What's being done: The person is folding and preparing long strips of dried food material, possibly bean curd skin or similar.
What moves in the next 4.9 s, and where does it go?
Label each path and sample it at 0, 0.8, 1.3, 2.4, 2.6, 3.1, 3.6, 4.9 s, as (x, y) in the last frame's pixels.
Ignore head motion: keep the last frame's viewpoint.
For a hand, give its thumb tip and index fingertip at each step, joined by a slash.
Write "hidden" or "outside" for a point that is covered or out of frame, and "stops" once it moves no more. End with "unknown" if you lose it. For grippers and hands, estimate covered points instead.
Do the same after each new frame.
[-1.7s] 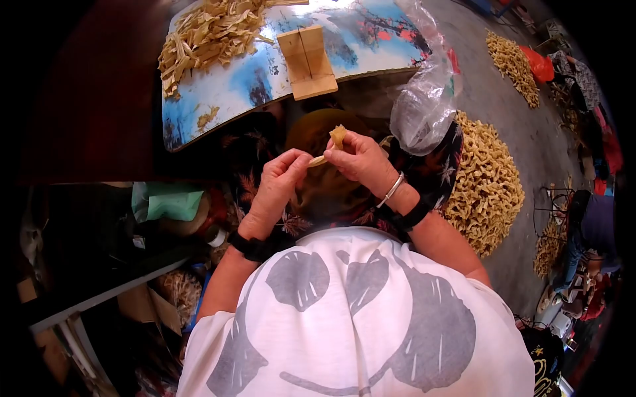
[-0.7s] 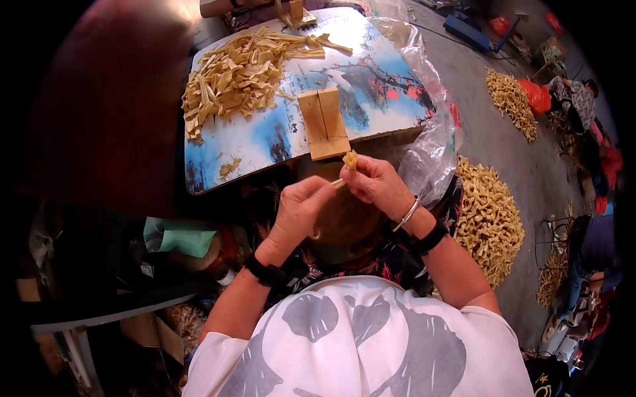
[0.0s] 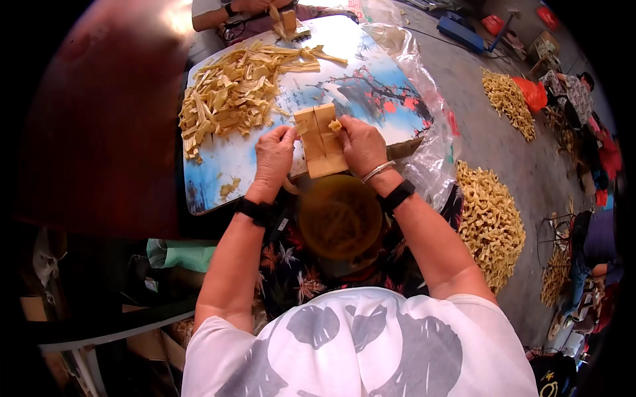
long bean curd skin strip: (297, 132) (341, 220) (345, 233) (338, 237) (336, 238) (328, 229) (333, 224) (323, 135)
left hand: (292, 130)/(297, 134) (315, 227)/(331, 240) (318, 226)/(325, 226) (331, 237)/(338, 224) (329, 231)/(330, 224) (309, 225)/(310, 223) (333, 234)/(336, 225) (307, 141)/(307, 146)
right hand: (338, 126)/(341, 121) (332, 226)/(334, 217) (352, 227)/(344, 230) (344, 228)/(333, 231) (345, 225)/(330, 229) (345, 234)/(349, 237) (336, 224)/(338, 226) (342, 125)/(347, 131)

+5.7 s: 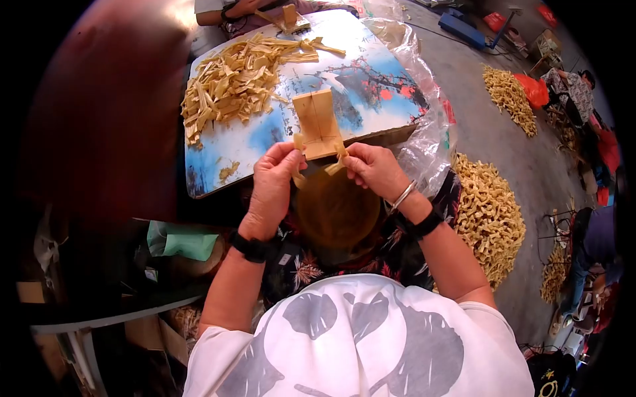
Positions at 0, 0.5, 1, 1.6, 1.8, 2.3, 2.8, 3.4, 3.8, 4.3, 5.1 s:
long bean curd skin strip: (298, 164) (326, 219) (342, 218) (335, 216) (337, 206) (323, 204) (339, 197) (328, 199) (325, 175) (314, 111) (305, 154)
left hand: (299, 150)/(304, 146) (319, 203)/(327, 205) (328, 215)/(339, 204) (326, 213)/(332, 202) (334, 215)/(330, 207) (316, 204)/(316, 198) (328, 213)/(339, 218) (316, 207)/(320, 215) (313, 181)/(317, 190) (302, 113)/(301, 119) (321, 154)/(325, 157)
right hand: (342, 159)/(343, 159) (327, 219)/(325, 213) (343, 204)/(339, 212) (341, 211)/(331, 215) (341, 202)/(331, 207) (338, 214)/(336, 222) (334, 206)/(344, 192) (342, 183)/(343, 186) (338, 159)/(334, 166) (333, 104)/(338, 106) (329, 166)/(330, 168)

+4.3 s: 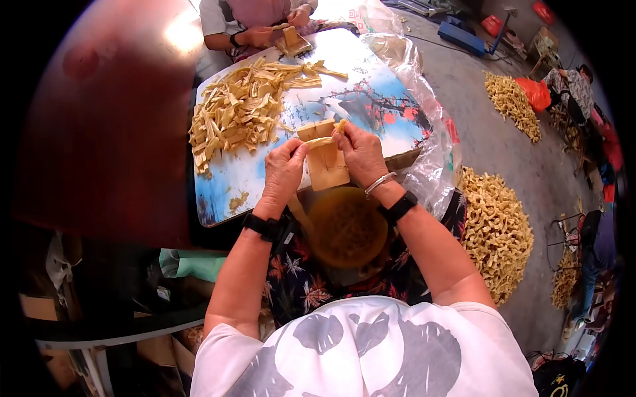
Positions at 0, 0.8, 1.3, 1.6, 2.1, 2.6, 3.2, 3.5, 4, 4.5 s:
long bean curd skin strip: (318, 142) (311, 187) (331, 210) (334, 232) (338, 263) (352, 252) (336, 246) (334, 239) (334, 236) (327, 227)
left hand: (307, 145)/(306, 150) (326, 188)/(331, 190) (341, 225)/(337, 215) (327, 235)/(325, 234) (342, 253)/(343, 249) (347, 245)/(348, 243) (334, 247)/(336, 236) (330, 235)/(327, 235) (317, 233)/(320, 235) (327, 233)/(328, 219)
right hand: (337, 134)/(342, 136) (335, 198)/(336, 200) (326, 223)/(327, 208) (336, 227)/(333, 219) (342, 268)/(340, 262) (350, 228)/(346, 235) (342, 238)/(329, 238) (340, 235)/(335, 237) (350, 236)/(350, 235) (340, 239)/(344, 237)

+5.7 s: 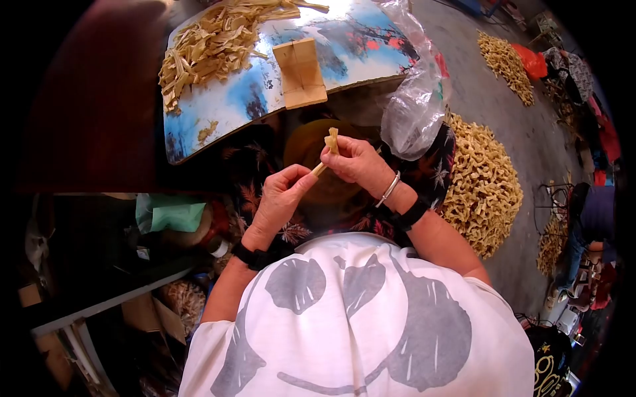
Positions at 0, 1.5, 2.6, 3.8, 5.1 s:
long bean curd skin strip: (322, 166) (292, 124) (328, 179) (310, 153) (306, 107)
left hand: (311, 177)/(312, 184) (293, 126)/(300, 119) (319, 174)/(324, 164) (304, 157)/(303, 148) (293, 117)/(300, 124)
right hand: (323, 158)/(324, 156) (318, 128)/(331, 117) (328, 159)/(328, 163) (324, 165)/(326, 166) (321, 90)/(315, 99)

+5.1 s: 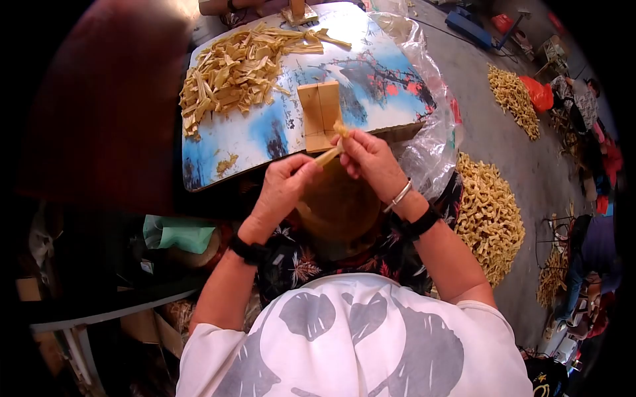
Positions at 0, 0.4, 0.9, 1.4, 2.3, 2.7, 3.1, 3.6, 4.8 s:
long bean curd skin strip: (328, 155) (318, 106) (300, 168) (331, 223) (332, 215) (332, 210) (327, 203) (338, 208) (318, 100)
left hand: (315, 164)/(320, 171) (308, 105)/(307, 109) (302, 156)/(306, 154) (326, 208)/(337, 215) (323, 215)/(335, 201) (325, 210)/(323, 205) (312, 202)/(312, 197) (336, 212)/(340, 211) (303, 107)/(302, 111)
right hand: (343, 140)/(336, 147) (337, 96)/(340, 96) (355, 155)/(363, 152) (327, 231)/(327, 224) (336, 207)/(331, 212) (338, 201)/(328, 209) (342, 205)/(340, 213) (336, 198)/(339, 195) (339, 93)/(341, 94)

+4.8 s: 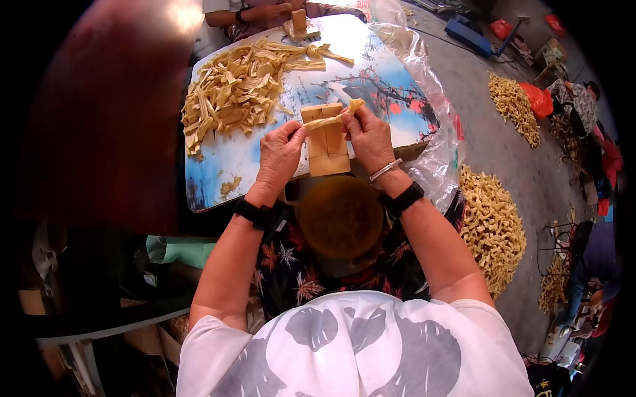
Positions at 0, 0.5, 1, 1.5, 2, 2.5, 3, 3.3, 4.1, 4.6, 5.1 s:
long bean curd skin strip: (322, 122) (328, 120) (304, 129) (319, 194) (341, 237) (347, 234) (341, 229) (342, 233) (348, 229) (337, 223) (348, 220)
left hand: (306, 129)/(306, 134) (311, 124)/(311, 127) (301, 132)/(305, 141) (319, 195)/(324, 194) (337, 235)/(341, 234) (336, 235)/(345, 229) (326, 228)/(327, 225) (327, 228)/(328, 225) (329, 228)/(335, 219) (331, 226)/(333, 222) (333, 222)/(333, 217)
right hand: (342, 115)/(345, 116) (348, 116)/(350, 118) (346, 120)/(348, 120) (348, 203)/(349, 197) (330, 269)/(331, 265) (349, 223)/(347, 227) (349, 231)/(348, 230) (347, 235)/(347, 226) (353, 227)/(357, 218) (339, 229)/(350, 213) (341, 225)/(366, 206)

